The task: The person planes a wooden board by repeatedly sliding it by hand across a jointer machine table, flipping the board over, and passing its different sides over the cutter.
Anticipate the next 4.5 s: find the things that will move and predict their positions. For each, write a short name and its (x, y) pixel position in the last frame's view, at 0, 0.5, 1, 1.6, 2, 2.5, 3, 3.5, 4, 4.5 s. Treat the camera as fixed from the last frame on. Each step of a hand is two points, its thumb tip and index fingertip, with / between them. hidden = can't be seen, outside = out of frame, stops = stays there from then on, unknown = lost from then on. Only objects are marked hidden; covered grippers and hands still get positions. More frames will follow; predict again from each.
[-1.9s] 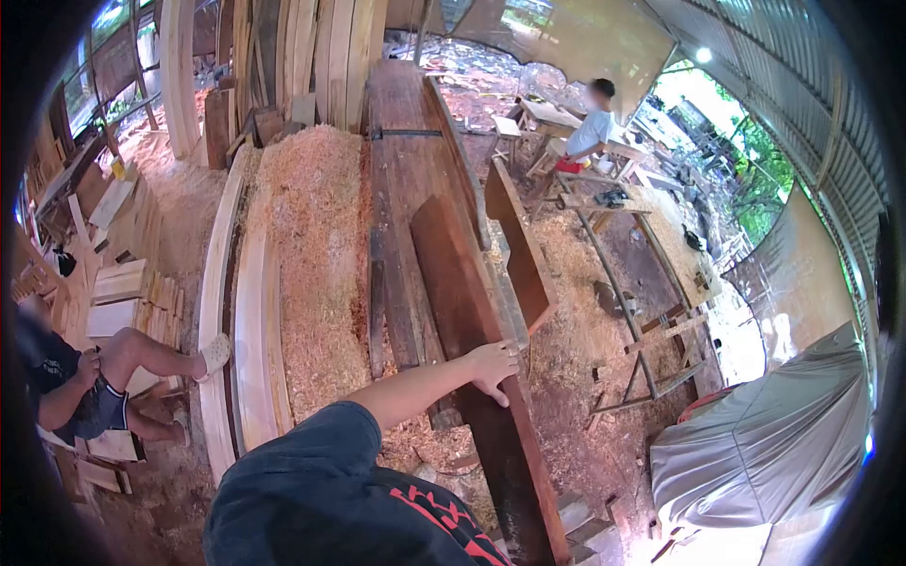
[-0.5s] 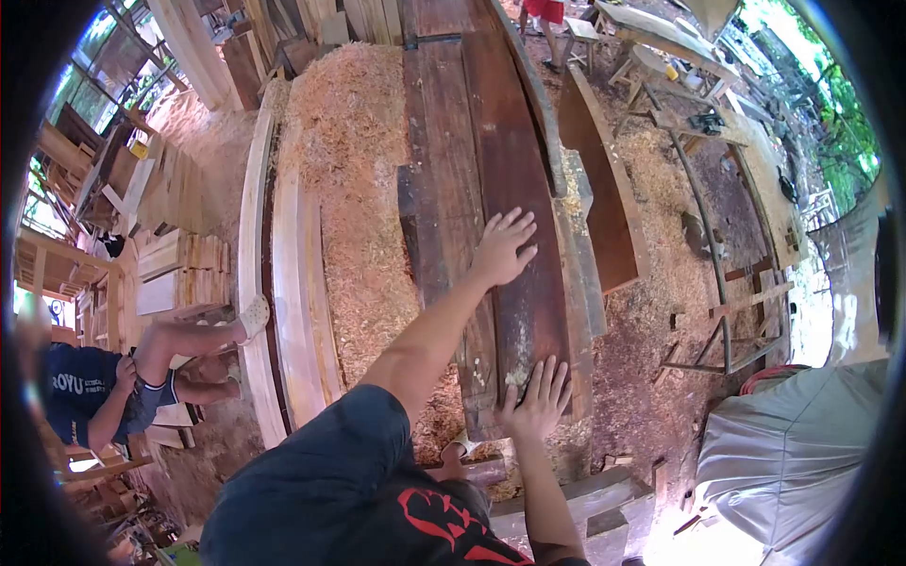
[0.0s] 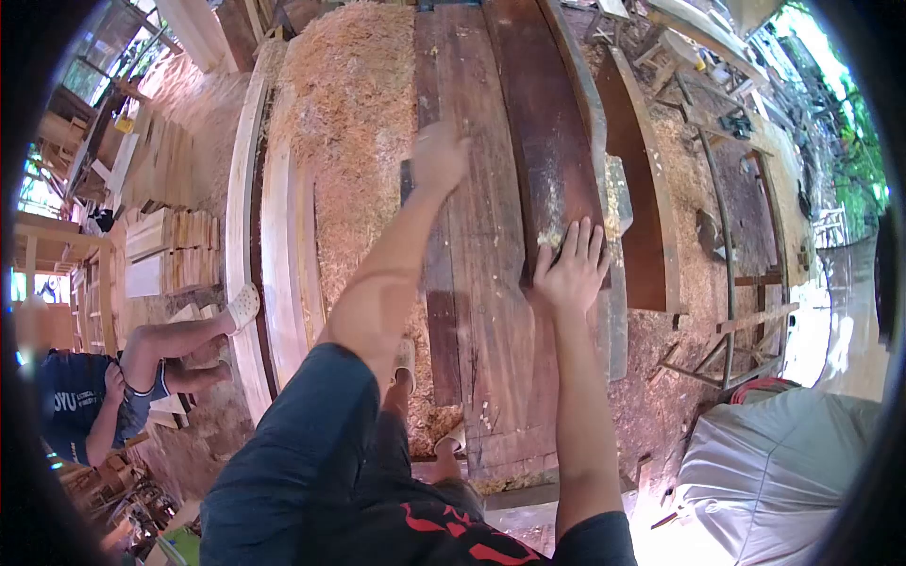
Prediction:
long dark brown wooden board: (545, 99) (508, 9) outside outside outside outside (477, 59) (458, 1) outside outside
left hand: (473, 145)/(455, 137) (440, 144)/(417, 164) (442, 143)/(423, 174) (446, 149)/(424, 174) (445, 150)/(423, 174) (429, 144)/(428, 174) (427, 137)/(425, 166) (428, 140)/(427, 165) stops
right hand: (548, 246)/(579, 222) (524, 91)/(550, 76) (512, 39)/(534, 30) (503, 12)/(524, 5) outside (454, 71)/(480, 48) (471, 250)/(497, 214) (469, 108)/(490, 84) outside (454, 60)/(474, 41)

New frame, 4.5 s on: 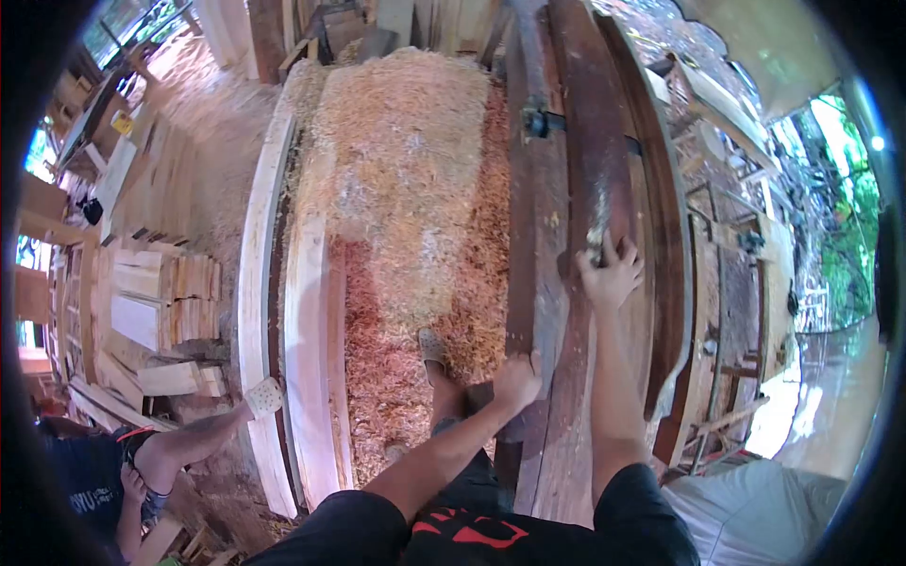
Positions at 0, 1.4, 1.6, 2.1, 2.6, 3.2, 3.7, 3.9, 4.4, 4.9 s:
long dark brown wooden board: (597, 120) (592, 148) (589, 129) (578, 67) (589, 113) (508, 466) (540, 516) (546, 525) (556, 519) (542, 545)
left hand: (538, 352)/(526, 366) (535, 351)/(528, 367) (536, 351)/(528, 367) (536, 351)/(528, 368) (533, 354)/(521, 371) (340, 473)/(337, 469) (337, 524)/(333, 519) (360, 534)/(354, 526) (399, 547)/(390, 543) outside
right hand: (583, 256)/(607, 234) (584, 307)/(608, 283) (585, 271)/(609, 250) (576, 150)/(597, 138) (561, 241)/(583, 221) (459, 538)/(481, 526) (416, 555)/(436, 542) (442, 565)/(464, 552) (518, 561)/(550, 547) outside

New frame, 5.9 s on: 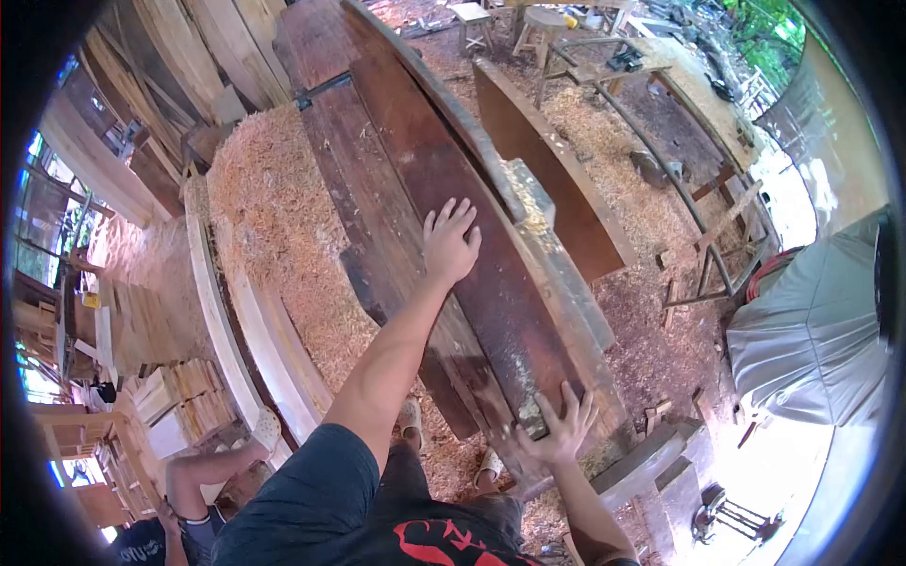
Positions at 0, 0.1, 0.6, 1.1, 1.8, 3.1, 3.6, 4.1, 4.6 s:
long dark brown wooden board: (474, 241) (455, 213) (401, 113) (378, 74) (345, 53) (336, 178) (405, 268) (438, 218) (427, 153)
left hand: (476, 227)/(473, 207) (463, 198)/(460, 180) (406, 99)/(406, 90) (377, 58)/(378, 54) (327, 176)/(337, 191) (303, 198)/(300, 190) (437, 289)/(433, 267) (453, 211)/(449, 192) (413, 140)/(406, 127)
right hand: (524, 425)/(540, 396) (516, 390)/(530, 360) (447, 225)/(458, 195) (400, 144)/(410, 122) (371, 97)/(379, 78) (402, 358)/(409, 318) (498, 432)/(523, 408) (517, 425)/(543, 393) (510, 350)/(530, 311)

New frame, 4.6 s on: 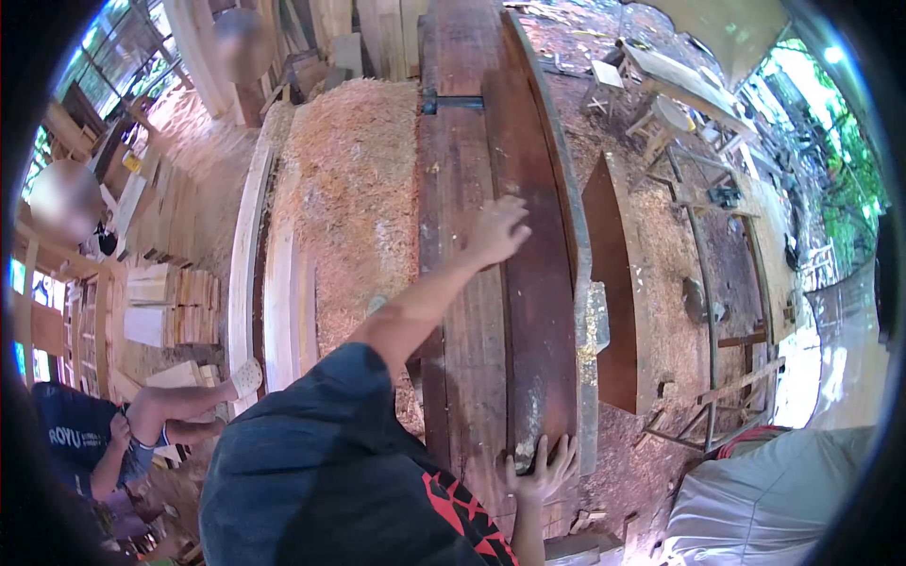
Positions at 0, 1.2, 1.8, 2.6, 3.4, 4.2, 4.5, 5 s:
long dark brown wooden board: (535, 255) (497, 196) (506, 156) (493, 112) (481, 63) (411, 127) (436, 309) (478, 403)
left hand: (526, 229)/(525, 210) (434, 252)/(423, 262) (437, 255)/(422, 269) (437, 262)/(422, 271) (444, 266)/(424, 273) (389, 274)/(399, 285) (402, 336)/(398, 324) (477, 418)/(444, 388)
right hand: (514, 455)/(547, 435) (514, 360)/(552, 338) (516, 316)/(539, 296) (508, 199)/(526, 185) (491, 111)/(515, 101) (402, 253)/(432, 227) (443, 480)/(467, 458) (470, 560)/(494, 549)

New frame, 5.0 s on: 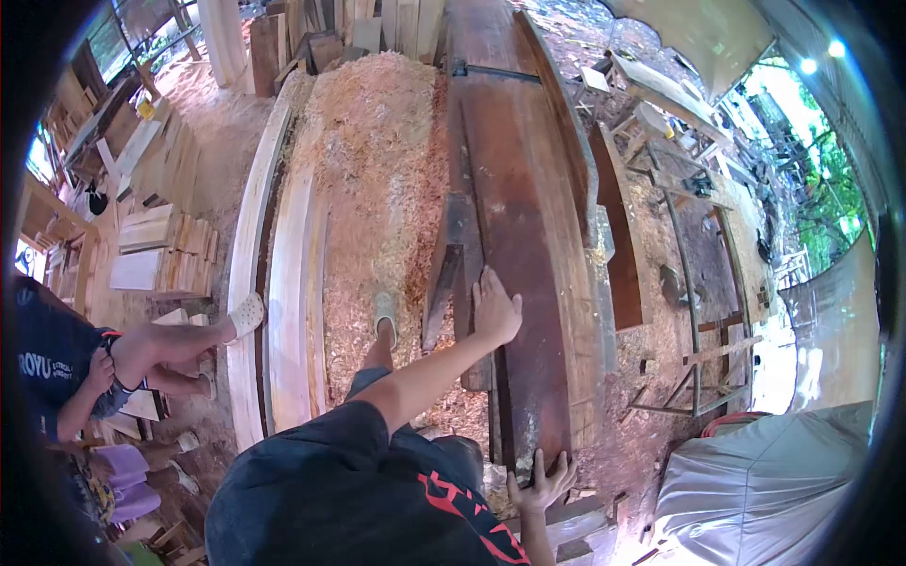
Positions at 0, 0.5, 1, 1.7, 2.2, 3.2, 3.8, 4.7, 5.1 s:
long dark brown wooden board: (521, 276) (534, 189) (516, 116) (491, 53) (467, 32) (498, 269) (490, 324) (516, 340) (521, 355)
left hand: (516, 297)/(487, 268) (466, 197)/(453, 196) (465, 198)/(453, 195) (466, 202)/(453, 199) (467, 204)/(454, 198) (383, 383)/(374, 383) (369, 445)/(359, 446) (502, 476)/(497, 477) (507, 473)/(501, 472)
right hand: (512, 472)/(539, 450) (521, 357)/(548, 338) (513, 231)/(535, 217) (497, 107)/(516, 100) (458, 77)/(478, 71) (505, 459)/(529, 433) (491, 508)/(518, 491) (516, 507)/(533, 492) (533, 517)/(542, 501)

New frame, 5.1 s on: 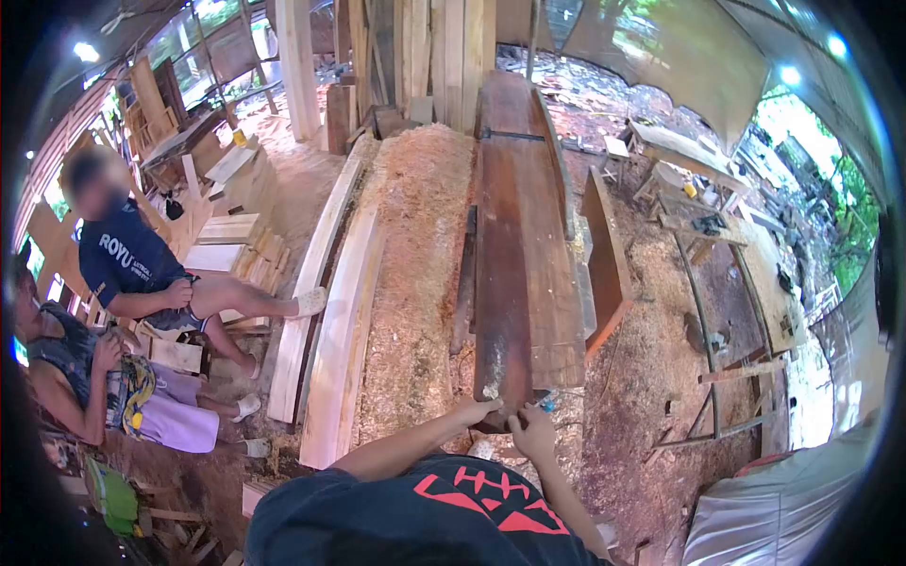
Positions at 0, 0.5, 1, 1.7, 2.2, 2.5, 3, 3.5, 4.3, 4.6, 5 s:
long dark brown wooden board: (501, 276) (529, 280) (531, 283) (525, 286) (501, 275) (493, 275) (488, 269) (500, 244) (534, 179) (536, 159) (536, 147)
left hand: (497, 402)/(494, 408) (514, 426)/(504, 433) (465, 401)/(460, 414) (476, 404)/(472, 416) (478, 382)/(480, 403) (481, 376)/(473, 400) (472, 398)/(453, 395) (507, 228)/(508, 213) (535, 169)/(537, 158) (538, 150)/(538, 141) (540, 140)/(539, 132)
right hand: (510, 417)/(521, 410) (532, 418)/(541, 416) (536, 418)/(548, 416) (532, 418)/(548, 413) (482, 408)/(508, 404) (472, 404)/(502, 400) (456, 408)/(488, 389) (468, 381)/(499, 366) (508, 257)/(530, 249) (521, 220)/(540, 219) (530, 202)/(547, 199)

